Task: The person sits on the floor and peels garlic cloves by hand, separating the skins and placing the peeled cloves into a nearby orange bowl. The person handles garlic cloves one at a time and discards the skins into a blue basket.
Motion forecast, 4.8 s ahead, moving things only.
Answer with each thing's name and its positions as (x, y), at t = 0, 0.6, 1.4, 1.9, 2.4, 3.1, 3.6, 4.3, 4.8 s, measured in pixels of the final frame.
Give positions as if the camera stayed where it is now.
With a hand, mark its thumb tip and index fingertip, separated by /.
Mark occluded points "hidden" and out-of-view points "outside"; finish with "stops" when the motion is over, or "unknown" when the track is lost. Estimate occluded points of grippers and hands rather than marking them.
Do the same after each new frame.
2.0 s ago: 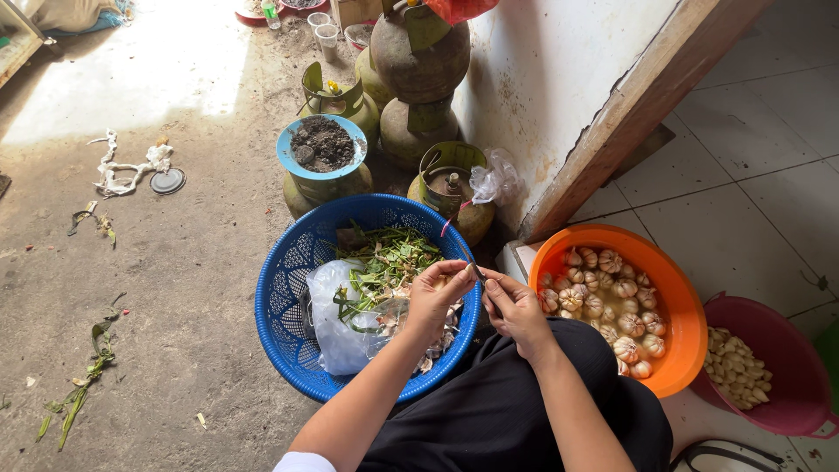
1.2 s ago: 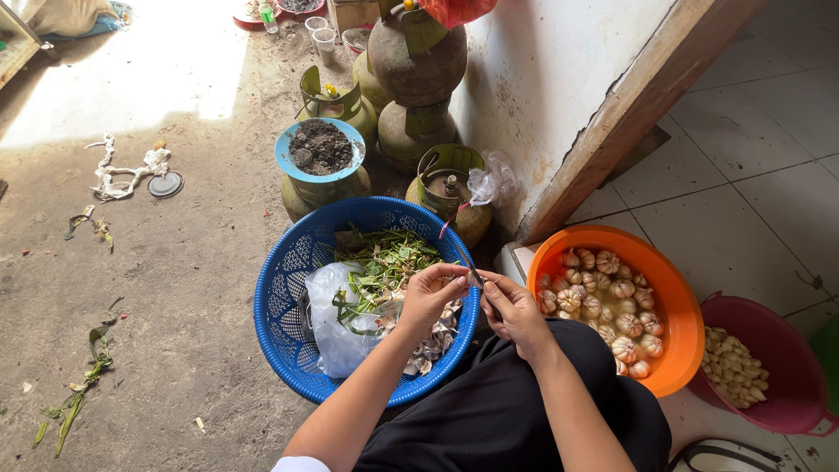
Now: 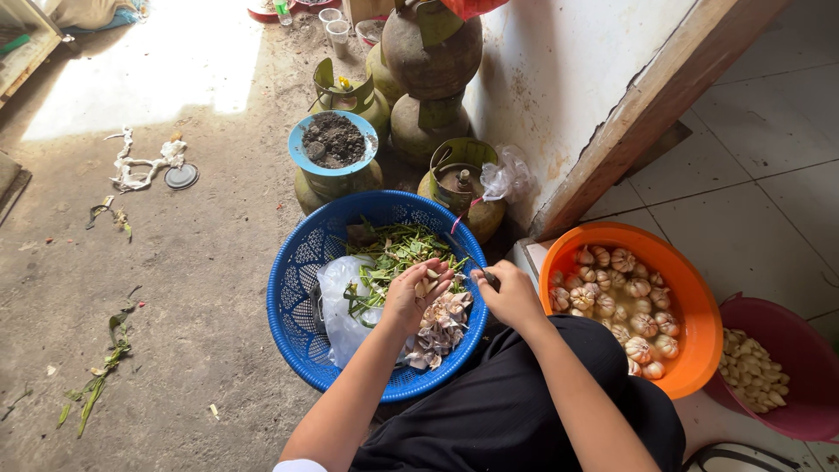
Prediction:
small dark knife: (486, 277) (464, 272) (547, 267) (665, 321) (771, 350) (500, 274) (502, 288) (495, 283) (468, 272)
garlic clove: (431, 274) (458, 279) (540, 277) (633, 305) hidden hidden hidden hidden hidden
garlic clove: hidden hidden hidden (592, 306) (609, 319) (472, 262) (482, 278) (478, 276) (470, 265)
left hand: (423, 265)/(437, 261) (444, 267)/(460, 266) (525, 252)/(545, 248) (597, 278)/(622, 283) (603, 280)/(640, 286) (469, 267)/(468, 252) (469, 289)/(474, 283) (474, 281)/(468, 281) (472, 280)/(469, 275)
right hand: (472, 277)/(476, 270) (458, 297)/(463, 272) (549, 284)/(557, 270) (636, 306)/(639, 297) (733, 337)/(746, 333) (478, 274)/(476, 264) (488, 282)/(486, 274) (482, 286)/(479, 278) (481, 288)/(477, 259)

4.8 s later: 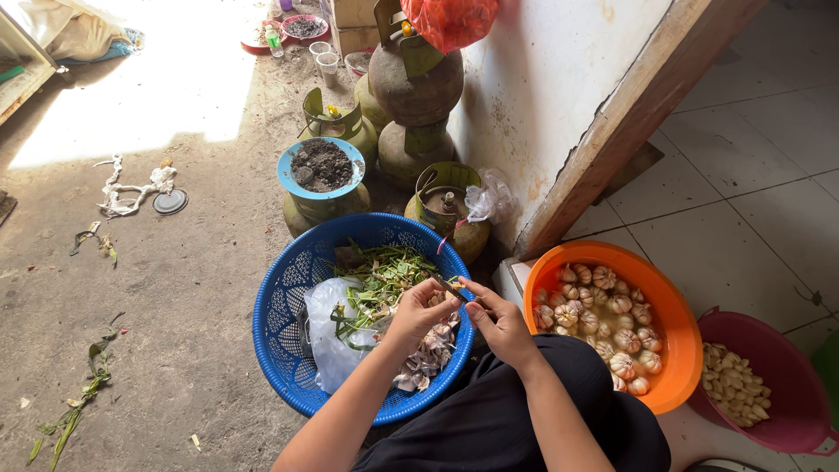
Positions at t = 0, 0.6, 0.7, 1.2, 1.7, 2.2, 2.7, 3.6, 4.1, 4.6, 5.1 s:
garlic clove: (455, 285) (457, 290) (458, 291) (463, 295) (461, 306) (464, 303) (466, 300) (443, 292) (450, 289) (451, 286) (443, 282)
left hand: (457, 300)/(454, 294) (452, 299)/(459, 300) (452, 299)/(460, 300) (453, 298)/(461, 288) (456, 293)/(462, 294) (458, 302)/(460, 299) (456, 307)/(468, 294) (440, 295)/(443, 280) (451, 297)/(450, 288) (451, 292)/(453, 282) (436, 287)/(441, 277)
right hand: (466, 307)/(462, 279) (465, 309)/(460, 288) (465, 308)/(460, 289) (473, 302)/(464, 296) (478, 304)/(467, 305) (473, 306)/(462, 304) (483, 292)/(475, 292) (458, 300)/(449, 283) (460, 297)/(450, 283) (466, 296)/(453, 282) (467, 295)/(455, 283)

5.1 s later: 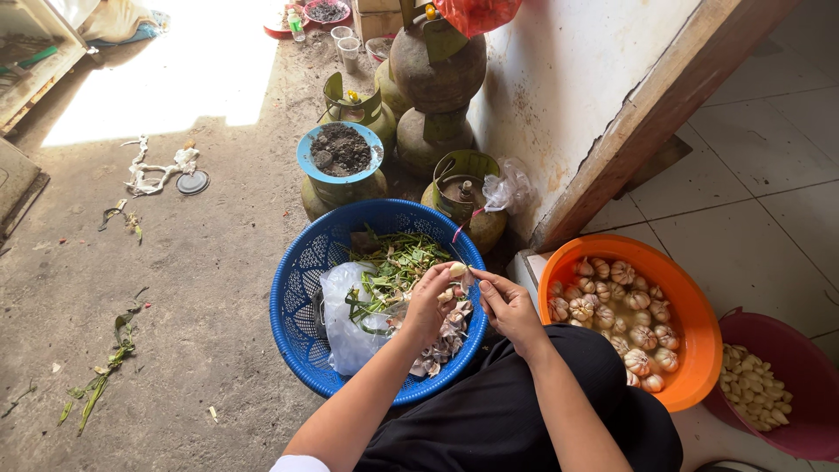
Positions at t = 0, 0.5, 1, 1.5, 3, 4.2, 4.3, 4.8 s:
small dark knife: (473, 274) (474, 277) (473, 279) (472, 272) (481, 298) (755, 356) (681, 315) (496, 277)
garlic clove: (458, 270) (459, 277) (463, 279) (464, 278) (433, 284) hidden hidden hidden
garlic clove: hidden hidden hidden hidden hidden (499, 307) (500, 299) (463, 276)
left hand: (451, 275)/(456, 266) (460, 284)/(457, 273) (464, 285)/(461, 275) (460, 280)/(465, 270) (428, 278)/(433, 282) (497, 307)/(506, 295) (496, 308)/(506, 291) (454, 282)/(456, 272)
right hand: (482, 284)/(470, 272) (480, 285)/(469, 269) (479, 286)/(467, 276) (484, 284)/(470, 272) (460, 305)/(459, 268) (729, 355)/(739, 345) (661, 317)/(660, 307) (479, 278)/(478, 264)

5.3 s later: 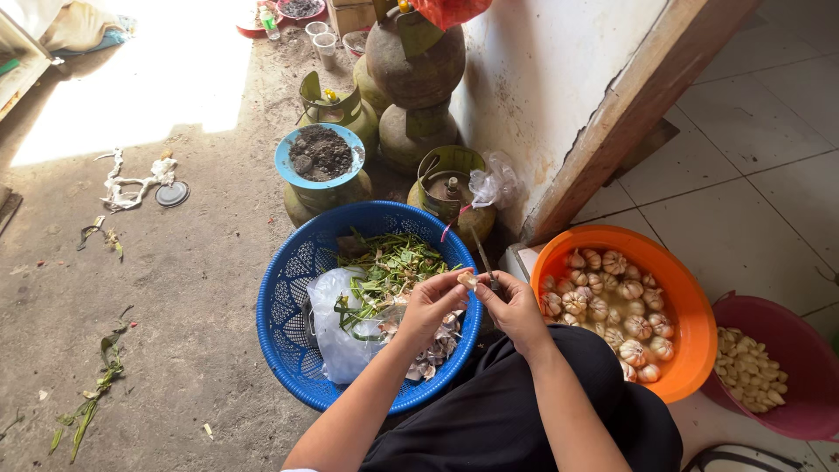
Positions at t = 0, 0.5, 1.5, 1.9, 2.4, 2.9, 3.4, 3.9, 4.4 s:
small dark knife: (488, 267) (458, 276) (454, 281) (454, 280) (461, 282) (465, 287) (466, 293) (464, 286) (469, 270)
left hand: (462, 288)/(468, 270) (450, 282)/(450, 274) (449, 285)/(449, 280) (456, 290)/(449, 286) (461, 292)/(457, 286) (463, 293)/(458, 290) (455, 298)/(457, 290) (459, 288)/(462, 283) (448, 285)/(459, 273)
right hand: (476, 283)/(471, 284) (469, 293)/(461, 268) (465, 297)/(461, 276) (467, 296)/(462, 286) (468, 290)/(467, 292) (472, 292)/(466, 290) (477, 292)/(473, 301) (476, 291)/(472, 298) (484, 282)/(478, 287)

